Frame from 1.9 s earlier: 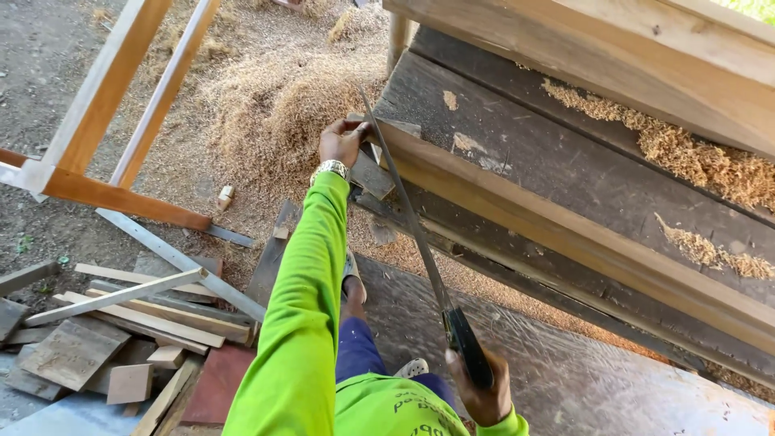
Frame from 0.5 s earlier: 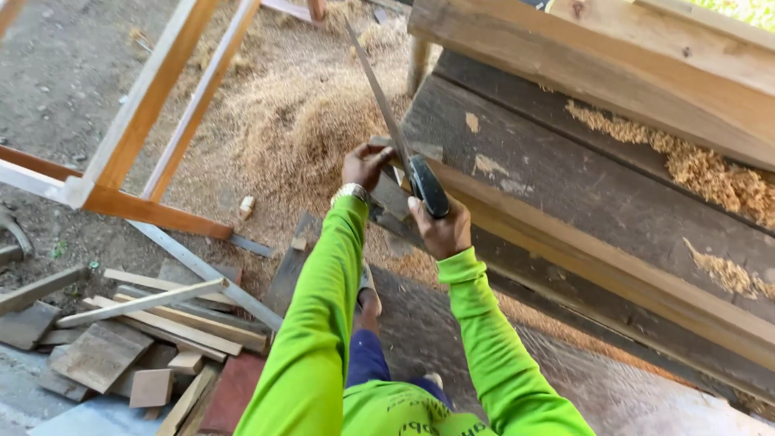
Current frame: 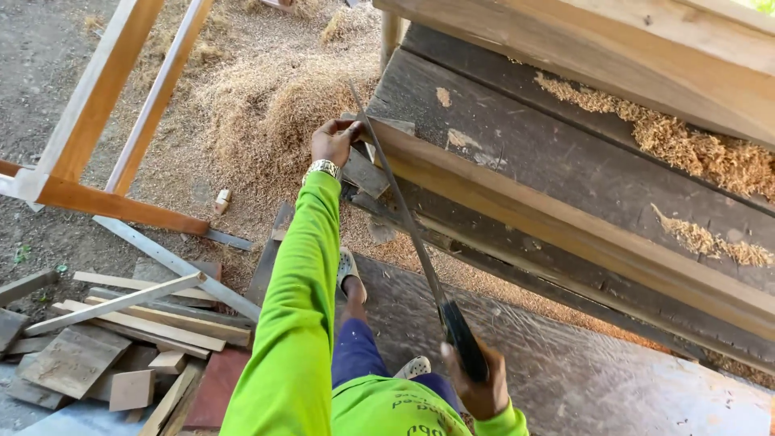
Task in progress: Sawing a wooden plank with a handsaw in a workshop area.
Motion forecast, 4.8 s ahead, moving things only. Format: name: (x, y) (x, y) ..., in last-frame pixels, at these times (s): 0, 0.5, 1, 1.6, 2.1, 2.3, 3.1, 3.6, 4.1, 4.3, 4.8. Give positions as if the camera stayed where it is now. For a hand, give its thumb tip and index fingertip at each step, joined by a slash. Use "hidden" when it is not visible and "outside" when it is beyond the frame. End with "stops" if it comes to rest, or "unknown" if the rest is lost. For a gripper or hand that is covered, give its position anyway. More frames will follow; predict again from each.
handsaw with black handle: (420, 248) (361, 109) (422, 248) (376, 139) (396, 184) (355, 93) (393, 176) (391, 170) (386, 160) (358, 97) (363, 114)
right hand: (444, 344)/(446, 336) (386, 185)/(388, 182) (449, 343)/(451, 334) (399, 226)/(401, 228) (420, 272)/(421, 261) (381, 165)/(382, 161) (416, 258)/(416, 252) (414, 259)/(416, 253) (410, 243)/(410, 231) (381, 164)/(382, 158) (381, 192)/(387, 190)

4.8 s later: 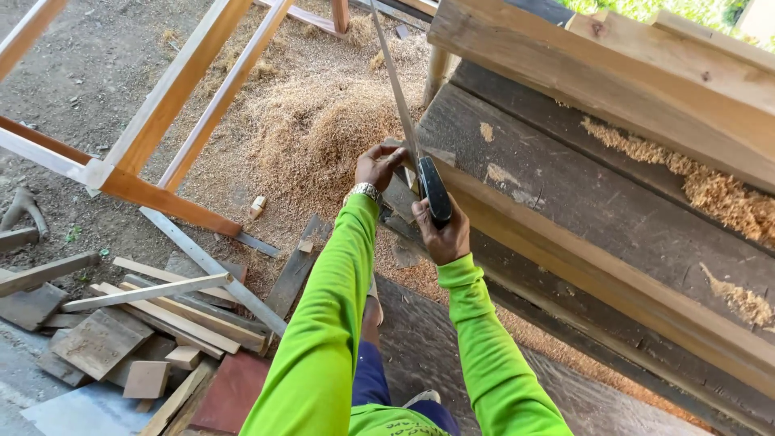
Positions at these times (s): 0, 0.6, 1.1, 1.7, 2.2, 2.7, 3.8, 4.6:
handsaw with black handle: (408, 131) (448, 262) (406, 116) (445, 248) (415, 145) (446, 247) (428, 185) (455, 288)
right hand: (416, 208)/(422, 207) (466, 357)/(469, 349) (419, 187)/(422, 183) (463, 337)/(462, 333) (429, 224)/(430, 223) (460, 336)/(460, 332) (442, 268)/(441, 264) (471, 383)/(471, 380)

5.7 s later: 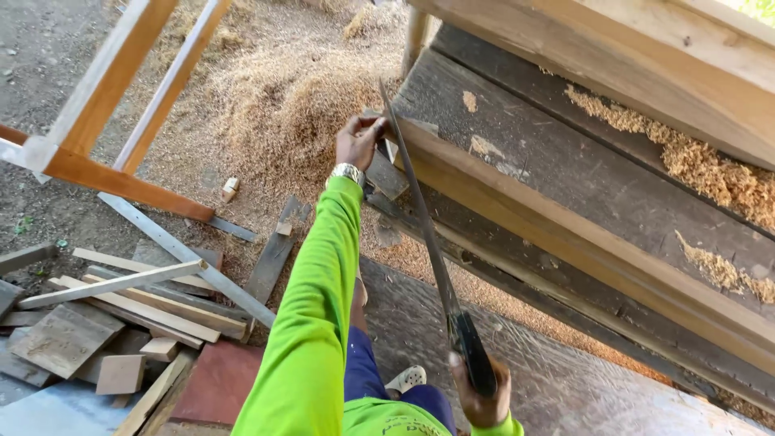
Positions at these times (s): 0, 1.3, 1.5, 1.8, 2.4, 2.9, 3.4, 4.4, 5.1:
handsaw with black handle: (437, 258) (387, 98) (383, 97) (429, 227) (382, 86) (439, 270) (383, 89) (386, 100) (410, 177)
right hand: (454, 352)/(456, 349) (408, 181)/(409, 178) (403, 178)/(406, 169) (444, 323)/(445, 311) (401, 162)/(405, 155) (457, 368)/(457, 359) (403, 167)/(407, 158) (405, 179)/(407, 176) (424, 268)/(424, 260)

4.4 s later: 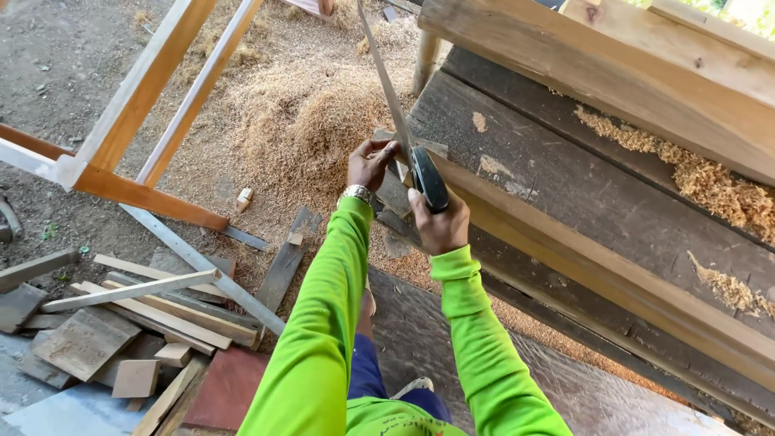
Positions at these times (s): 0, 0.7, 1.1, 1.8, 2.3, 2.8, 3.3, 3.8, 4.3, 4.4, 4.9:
handsaw with black handle: (398, 120) (420, 193) (401, 135) (405, 150) (419, 197) (417, 189) (417, 189) (424, 209) (418, 195) (431, 244) (399, 130)
right hand: (416, 196)/(418, 192) (434, 282)/(433, 274) (416, 217)/(419, 216) (422, 235)/(423, 233) (429, 289)/(432, 287) (429, 276)/(429, 280) (431, 283)/(432, 281) (436, 298)/(436, 295) (433, 288)/(435, 283) (445, 341)/(447, 338) (415, 214)/(414, 216)

